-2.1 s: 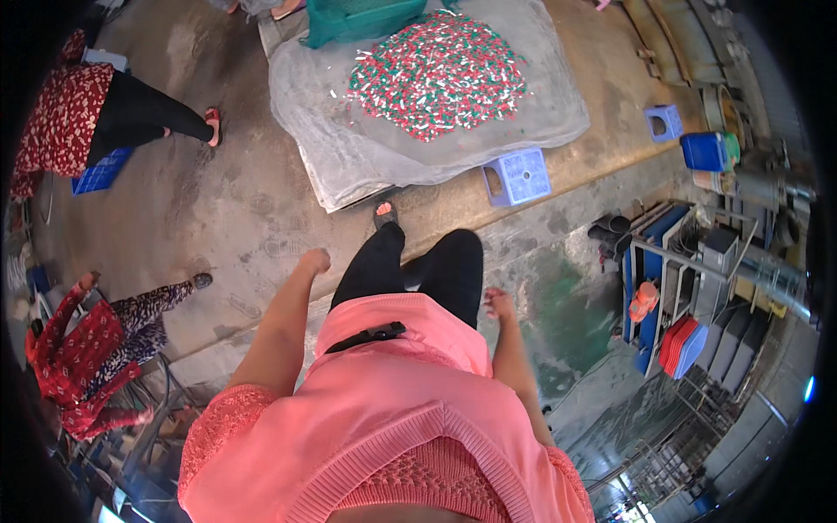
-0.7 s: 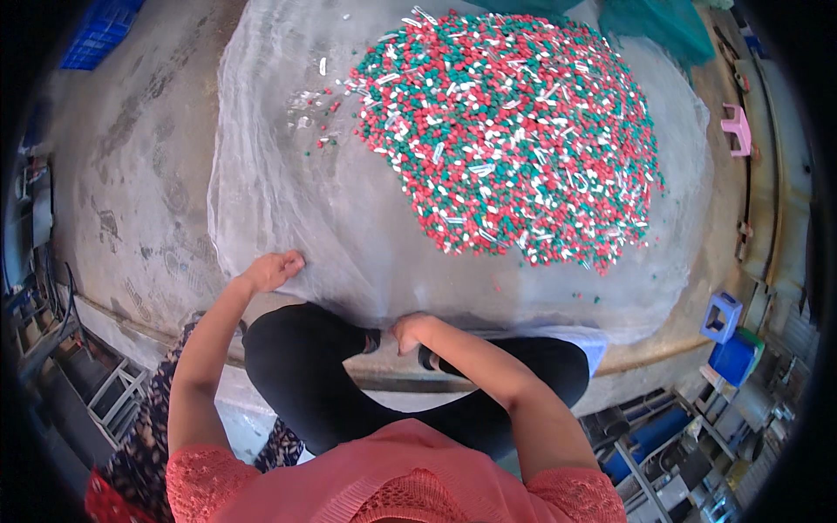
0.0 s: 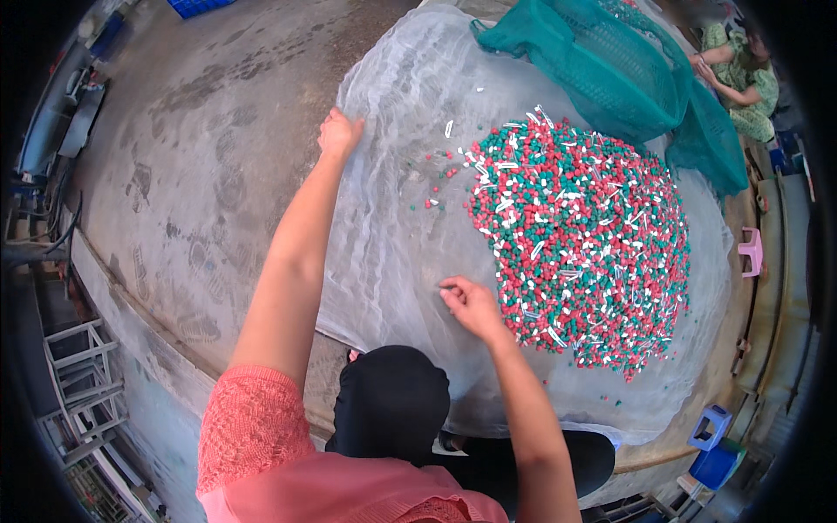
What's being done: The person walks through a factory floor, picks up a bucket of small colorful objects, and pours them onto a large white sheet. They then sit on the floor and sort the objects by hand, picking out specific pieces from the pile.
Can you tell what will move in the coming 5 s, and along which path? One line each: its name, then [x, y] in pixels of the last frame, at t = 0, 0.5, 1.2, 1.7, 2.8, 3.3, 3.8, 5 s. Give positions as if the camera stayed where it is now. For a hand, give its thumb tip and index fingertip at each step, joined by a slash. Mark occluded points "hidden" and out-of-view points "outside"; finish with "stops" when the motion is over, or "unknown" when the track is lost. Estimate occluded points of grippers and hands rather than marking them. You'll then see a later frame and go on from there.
white mesh sheet: [510, 242] [508, 205] [523, 209] [519, 215] [563, 246] [495, 256] stops
left hand: [357, 122]/[337, 115] [385, 108]/[405, 115] [438, 126]/[455, 123] [439, 131]/[443, 121] [377, 156]/[377, 152] [525, 115]/[529, 109] [539, 130]/[534, 125] [560, 265]/[557, 259]
right hand: [447, 296]/[447, 290] [446, 289]/[447, 286] [449, 292]/[450, 290] [445, 294]/[448, 289] [438, 290]/[445, 285] [436, 297]/[440, 290] [436, 296]/[443, 292] [561, 321]/[588, 302]

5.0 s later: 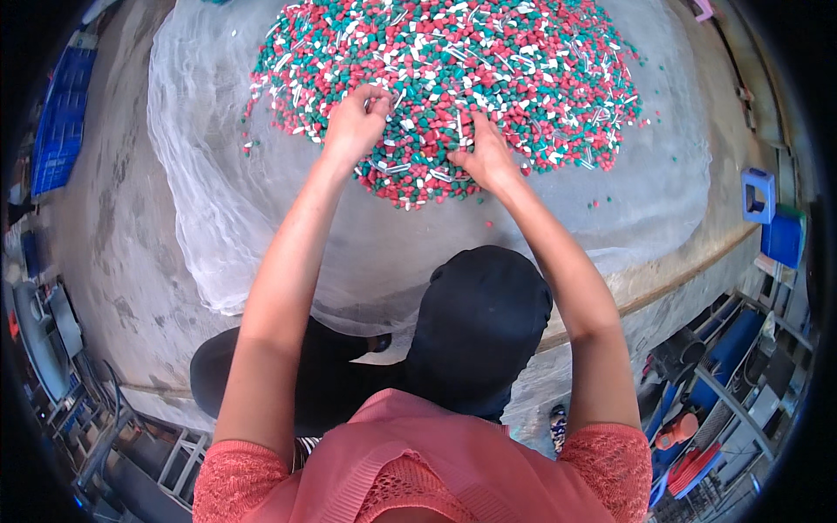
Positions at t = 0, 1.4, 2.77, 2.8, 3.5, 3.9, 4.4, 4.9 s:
bunch of metal clips: [371, 103] [393, 110] [349, 117] [346, 117] [343, 72] [328, 117] [326, 112] [334, 120]
left hand: [385, 100]/[385, 96] [406, 115]/[393, 107] [368, 99]/[370, 115] [364, 97]/[370, 116] [367, 54]/[364, 54] [313, 85]/[325, 89] [343, 98]/[335, 102] [331, 93]/[337, 87]
right hand: [455, 152]/[476, 112] [484, 86]/[479, 83] [480, 116]/[479, 118] [476, 116]/[475, 118] [427, 72]/[426, 61] [406, 69]/[408, 62] [436, 66]/[436, 65] [423, 76]/[424, 75]

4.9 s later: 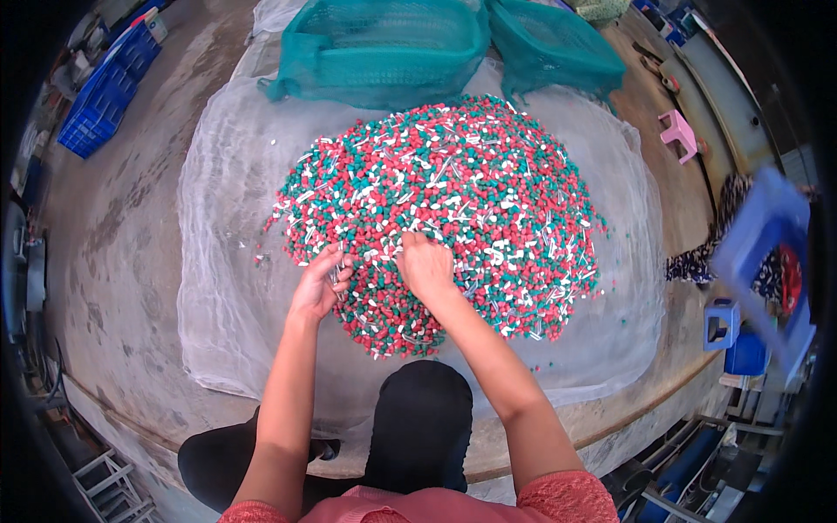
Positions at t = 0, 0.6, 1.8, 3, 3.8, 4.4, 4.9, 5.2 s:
bunch of metal clips: [335, 273] [369, 262] hidden [413, 251] [417, 219] [448, 278] hidden hidden
left hand: [337, 251]/[343, 245] [389, 256]/[388, 261] [432, 243]/[430, 230] [404, 228]/[424, 217] [442, 209]/[440, 200] [459, 279]/[467, 273] [481, 260]/[489, 253] [456, 241]/[455, 235]
right hand: [412, 251]/[412, 249] [464, 274]/[467, 272] [507, 230]/[506, 223] [426, 254]/[415, 229] [514, 323]/[517, 309] [512, 298]/[514, 292] [510, 271]/[514, 265] [523, 289]/[523, 283]

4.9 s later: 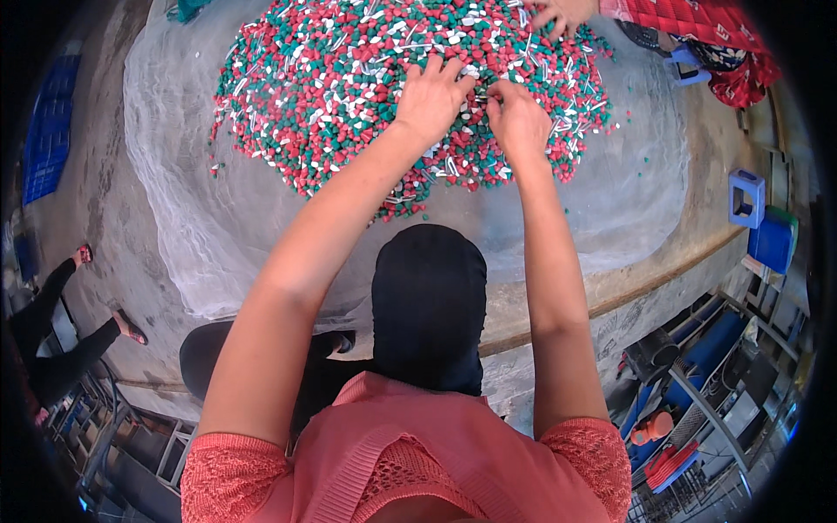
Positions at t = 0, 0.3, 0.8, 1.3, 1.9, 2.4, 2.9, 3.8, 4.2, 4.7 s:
bunch of metal clips: hidden hidden hidden [356, 163] [333, 164] [312, 165] [342, 181] [338, 193] [312, 195] [314, 196]
small bunch of metal clips: [509, 136] [507, 136] [488, 159] [470, 180] [458, 187] [465, 188] [472, 189] [437, 200] [424, 193] [406, 185]
left hand: [455, 92]/[464, 82] [409, 71]/[409, 66] [400, 143]/[389, 128] [372, 132]/[375, 136] [395, 141]/[393, 135] [310, 151]/[318, 147] [364, 166]/[362, 171] [349, 190]/[340, 186] [331, 186]/[323, 190] [333, 186]/[326, 188]
right hand: [495, 100]/[499, 93] [514, 119]/[512, 112] [457, 164]/[464, 159] [474, 172]/[469, 165] [453, 178]/[452, 175] [455, 178]/[462, 172] [465, 176]/[455, 171] [424, 187]/[416, 191] [414, 198]/[418, 191] [383, 192]/[384, 193]

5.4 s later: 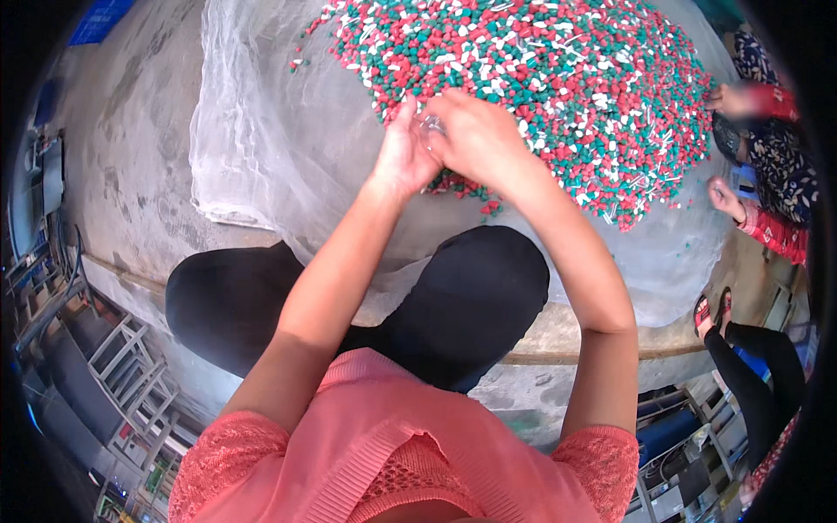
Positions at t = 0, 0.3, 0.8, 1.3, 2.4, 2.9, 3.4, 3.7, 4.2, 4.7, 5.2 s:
bunch of metal clips: [430, 127] [439, 112] hidden hidden hidden hidden hidden hidden hidden hidden hidden
small bunch of metal clips: hidden hidden hidden hidden hidden [466, 170] [471, 123] [472, 125] [473, 129] hidden hidden
left hand: [411, 98]/[450, 106] [430, 92]/[458, 89] unknown
right hand: [441, 133]/[440, 118] [449, 138]/[433, 111] [571, 99]/[559, 82] [523, 208]/[530, 174] [485, 157]/[485, 149] [468, 176]/[473, 171] [472, 125]/[474, 113] [394, 122]/[387, 109] [475, 131]/[479, 122] [490, 154]/[496, 149] [476, 152]/[489, 149]

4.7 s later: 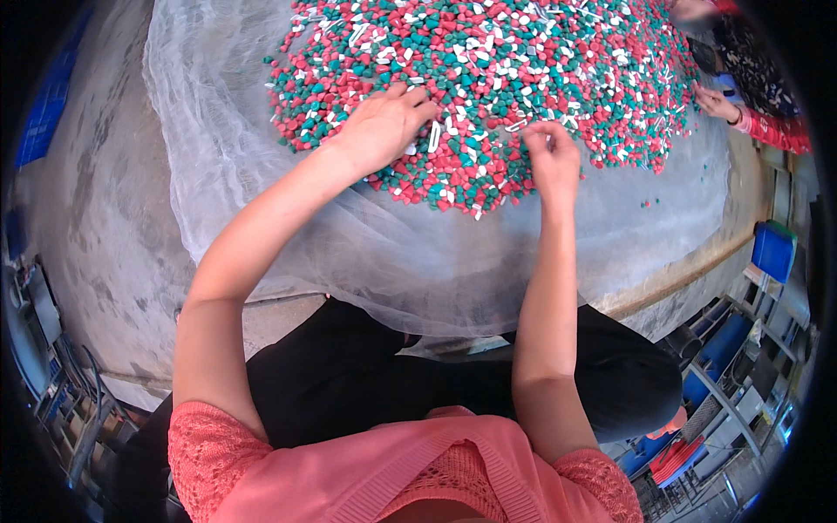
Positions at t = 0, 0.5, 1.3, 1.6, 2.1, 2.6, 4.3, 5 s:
bunch of metal clips: hidden [430, 125] [353, 77] [351, 87] [346, 106] [394, 118] hidden [331, 52]
small bunch of metal clips: hidden hidden hidden hidden [527, 111] [517, 135] hidden hidden
left hand: [416, 127]/[428, 113] [424, 133]/[437, 116] [368, 82]/[356, 77] [359, 90]/[354, 78] [386, 80]/[385, 89] [386, 126]/[393, 114] [396, 110]/[393, 98] [338, 21]/[355, 20]
right hand: [530, 134]/[533, 128] [512, 137]/[523, 130] [483, 67]/[489, 57] [478, 62]/[483, 55] [535, 93]/[528, 80] [501, 141]/[501, 132] [525, 93]/[515, 83] [395, 119]/[386, 95]

